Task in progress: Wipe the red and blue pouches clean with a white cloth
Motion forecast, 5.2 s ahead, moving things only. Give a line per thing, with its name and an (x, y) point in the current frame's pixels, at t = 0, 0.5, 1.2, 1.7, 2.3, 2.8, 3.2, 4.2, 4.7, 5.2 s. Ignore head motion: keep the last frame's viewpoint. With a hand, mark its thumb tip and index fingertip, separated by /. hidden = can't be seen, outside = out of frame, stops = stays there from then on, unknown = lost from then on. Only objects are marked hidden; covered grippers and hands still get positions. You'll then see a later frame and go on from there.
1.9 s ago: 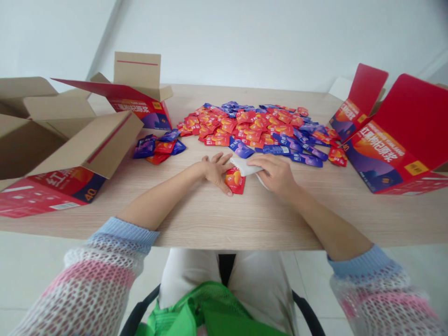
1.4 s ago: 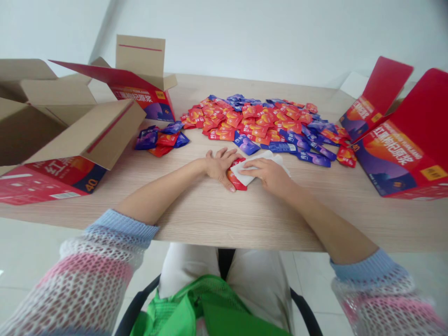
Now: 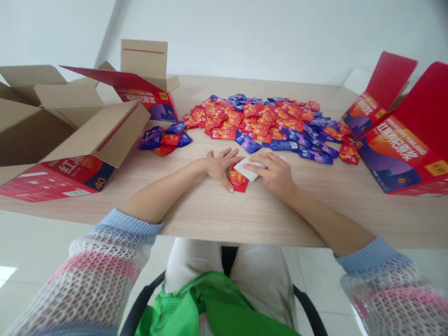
white cloth: (249, 167) (244, 173) (246, 175) (250, 166) (245, 174) (253, 166) (256, 162) (251, 169) (249, 168) (262, 159)
right hand: (256, 169)/(243, 167) (245, 176)/(236, 176) (251, 178)/(237, 176) (255, 167)/(243, 165) (255, 175)/(241, 173) (258, 167)/(246, 166) (267, 165)/(249, 163) (261, 169)/(245, 169) (257, 169)/(245, 168) (273, 159)/(258, 156)

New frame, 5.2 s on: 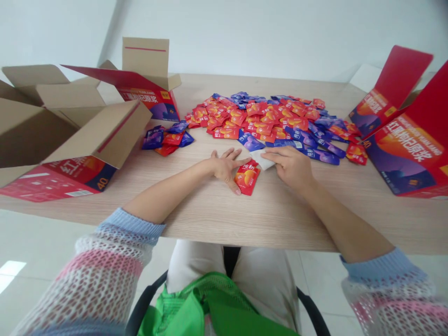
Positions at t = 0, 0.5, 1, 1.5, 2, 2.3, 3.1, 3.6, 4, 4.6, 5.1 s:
white cloth: (265, 159) (250, 183) (264, 170) (245, 180) (256, 163) (259, 165) (267, 156) (247, 179) (259, 159) (253, 174) (262, 160)
right hand: (277, 159)/(261, 155) (251, 186)/(239, 187) (267, 169)/(253, 171) (253, 179)/(240, 179) (260, 164)/(250, 163) (267, 164)/(254, 167) (278, 155)/(266, 154) (254, 180)/(240, 182) (264, 161)/(254, 158) (259, 173)/(246, 177) (270, 160)/(256, 160)

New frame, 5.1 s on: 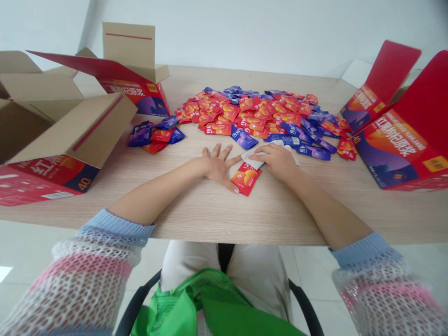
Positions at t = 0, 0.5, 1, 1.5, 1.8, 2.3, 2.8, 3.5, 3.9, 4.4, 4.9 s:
white cloth: (255, 157) (255, 162) (246, 168) (258, 157) (247, 169) (257, 155) (245, 172) (254, 159) (244, 170) (251, 158) (247, 170)
red pouch: (246, 178) (245, 178) (241, 179) (242, 173) (240, 169) (243, 170) (242, 171) (242, 173) (242, 181) (241, 174) (239, 177)
right hand: (263, 157)/(249, 157) (265, 161)/(248, 163) (249, 171)/(239, 171) (266, 156)/(253, 154) (249, 173)/(239, 172) (260, 157)/(250, 153) (246, 177)/(237, 174) (260, 159)/(249, 157) (245, 175)/(238, 172) (254, 158)/(247, 156) (245, 174)/(237, 173)

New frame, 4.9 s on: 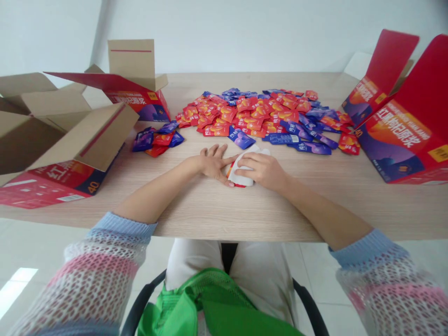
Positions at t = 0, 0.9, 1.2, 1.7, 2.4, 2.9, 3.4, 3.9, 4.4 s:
white cloth: (243, 169) (246, 167) (244, 166) (251, 153) (250, 157) (243, 167) (241, 161) (252, 157) (239, 169)
right hand: (241, 173)/(234, 173) (244, 172)/(239, 173) (244, 171)/(236, 171) (260, 152)/(249, 151) (253, 160)/(249, 157) (246, 166)/(234, 161) (244, 166)/(237, 162) (255, 157)/(247, 155) (240, 173)/(235, 172)

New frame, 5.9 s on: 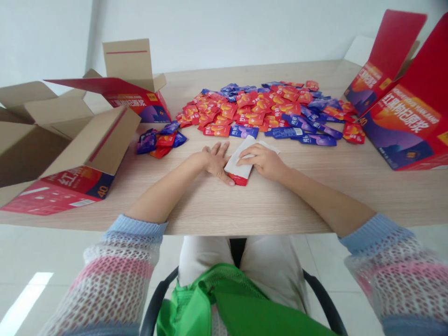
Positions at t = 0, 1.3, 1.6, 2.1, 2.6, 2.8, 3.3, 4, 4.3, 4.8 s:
white cloth: (241, 160) (254, 153) (249, 154) (235, 164) (257, 148) (255, 146) (236, 166) (243, 160) (232, 170) (251, 152)
right hand: (248, 161)/(235, 166) (257, 152)/(246, 152) (257, 154)/(248, 147) (241, 171)/(234, 166) (260, 152)/(257, 148) (259, 151)/(255, 145) (245, 167)/(233, 168) (250, 166)/(240, 159) (240, 173)/(229, 170) (256, 155)/(249, 149)

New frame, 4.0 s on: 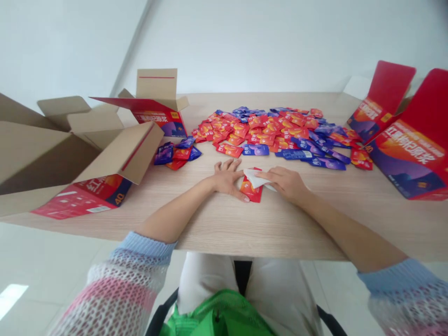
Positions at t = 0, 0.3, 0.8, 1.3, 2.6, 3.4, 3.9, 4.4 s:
white cloth: (258, 177) (246, 186) (264, 170) (248, 192) (269, 162) (252, 176) (268, 167) (250, 186)
red pouch: (252, 187) (252, 186) (251, 185) (251, 179) (245, 166) (252, 181) (253, 178) (257, 171)
left hand: (246, 201)/(250, 171) (243, 202)/(251, 169) (245, 201)/(250, 169) (241, 200)/(250, 169) (241, 171)/(246, 160) (245, 180)/(255, 170) (244, 176)/(253, 170) (244, 180)/(252, 169)
right hand: (264, 183)/(254, 175) (254, 190)/(243, 186) (269, 173)/(262, 166) (258, 192)/(246, 193) (272, 167)/(267, 158) (261, 184)/(250, 174) (272, 171)/(268, 164) (257, 191)/(247, 186)

